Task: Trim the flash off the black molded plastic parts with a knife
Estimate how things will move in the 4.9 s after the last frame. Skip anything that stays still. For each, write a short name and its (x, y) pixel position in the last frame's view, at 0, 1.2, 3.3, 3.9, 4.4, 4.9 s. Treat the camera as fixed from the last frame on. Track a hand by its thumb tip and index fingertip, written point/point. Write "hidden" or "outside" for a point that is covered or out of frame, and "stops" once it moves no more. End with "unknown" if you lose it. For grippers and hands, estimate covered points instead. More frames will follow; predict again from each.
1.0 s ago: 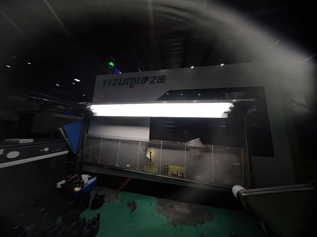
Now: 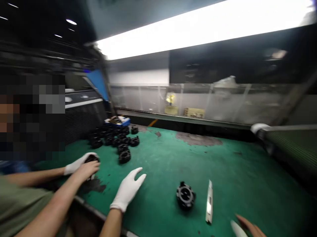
black round molded plastic part: (185, 196) (224, 225) (213, 218) (214, 220) stops
slim utility knife with pale handle: (210, 201) outside hidden (236, 220) (235, 224) (239, 221)
left hand: (149, 176)/(147, 170) outside/(216, 200) (216, 232)/(208, 191) (217, 235)/(212, 195) (220, 236)/(214, 198) outside/(215, 198)
right hand: (224, 214)/(220, 203) outside/(255, 233) unknown

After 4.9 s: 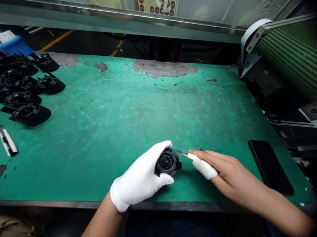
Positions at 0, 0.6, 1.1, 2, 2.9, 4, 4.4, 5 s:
slim utility knife with pale handle: (192, 157) (184, 160) (182, 154) (185, 160) (186, 159) (185, 148) (188, 156) (188, 165)
left hand: (170, 179)/(170, 143) (182, 171)/(158, 141) (179, 166)/(157, 140) (179, 165)/(159, 140) (180, 167)/(161, 140) (178, 167)/(162, 140) stops
right hand: (205, 165)/(188, 154) (195, 165)/(181, 156) (195, 159)/(180, 151) (195, 167)/(186, 170) (197, 166)/(190, 169) (196, 149)/(189, 150) (199, 158)/(198, 163) (199, 173)/(191, 176)

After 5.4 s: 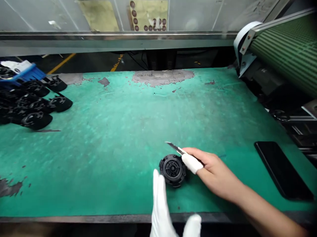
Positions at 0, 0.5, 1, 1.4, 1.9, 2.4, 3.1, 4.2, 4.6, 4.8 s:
black round molded plastic part: (173, 170) (174, 170) (173, 170) (174, 171) (173, 170) (175, 171) (176, 174) (181, 173) (181, 171) (182, 175)
slim utility knife with pale handle: (183, 153) (195, 170) (195, 182) (194, 183) (186, 150) (196, 173) (193, 174) (203, 177) (201, 173) (206, 174)
left hand: (182, 205)/(155, 176) (183, 181)/(164, 152) (182, 182)/(164, 154) (185, 181)/(165, 156) (182, 203)/(166, 177) (184, 187)/(168, 152) (184, 184)/(173, 160) (194, 181)/(173, 160) (194, 176)/(177, 166) (190, 180)/(177, 159)
right hand: (193, 167)/(179, 158) (212, 181)/(192, 169) (214, 197)/(192, 185) (212, 201)/(191, 186) (189, 164)/(179, 155) (214, 188)/(195, 175) (205, 182)/(192, 171) (215, 183)/(201, 173) stops

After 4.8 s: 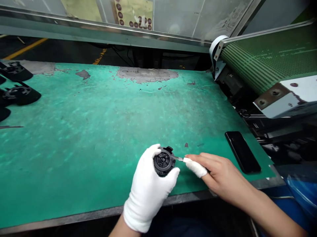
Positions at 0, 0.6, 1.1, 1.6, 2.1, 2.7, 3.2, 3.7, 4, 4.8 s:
black round molded plastic part: (164, 162) (159, 157) (158, 160) (157, 165) (158, 165) (158, 165) (158, 166) (156, 164) (140, 166) (159, 173)
slim utility knife with pale handle: (186, 160) (179, 158) (186, 157) (177, 175) (175, 172) (174, 172) (174, 172) (181, 169) (186, 168) (179, 170)
left hand: (172, 167)/(160, 149) (161, 170)/(165, 146) (164, 171)/(161, 146) (170, 174)/(155, 150) (172, 174)/(158, 151) (171, 174)/(159, 152) (171, 174)/(157, 151) (153, 172)/(151, 141) (135, 164)/(132, 147) (163, 179)/(157, 159)
right hand: (194, 165)/(183, 159) (189, 158)/(177, 156) (197, 165)/(184, 163) (199, 186)/(173, 173) (197, 182)/(171, 171) (192, 180)/(170, 170) (194, 179)/(168, 174) (193, 173)/(178, 172) (196, 170)/(182, 166) (194, 173)/(178, 165)

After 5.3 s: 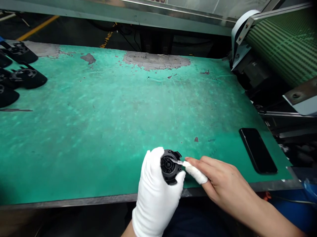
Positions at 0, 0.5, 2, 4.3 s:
black round molded plastic part: (170, 166) (172, 166) (170, 163) (154, 163)
slim utility knife with pale handle: (186, 164) (184, 159) (184, 170) (180, 185)
left hand: (177, 170)/(166, 152) (179, 170)/(164, 153) (176, 176)/(164, 143) (150, 173)/(141, 149)
right hand: (200, 172)/(185, 160) (197, 167)/(184, 155) (206, 181)/(181, 169) (180, 195)/(178, 212)

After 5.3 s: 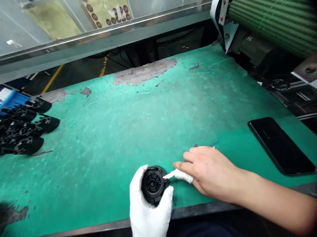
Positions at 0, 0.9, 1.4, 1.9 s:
black round molded plastic part: (154, 185) (153, 186) (166, 223) hidden
slim utility knife with pale handle: (176, 173) (187, 160) (192, 220) (189, 221)
left hand: (165, 185)/(142, 169) (160, 185)/(138, 169) (154, 227)/(154, 190) unknown
right hand: (189, 171)/(175, 166) (188, 169)/(174, 158) outside/(167, 206) (194, 220)/outside

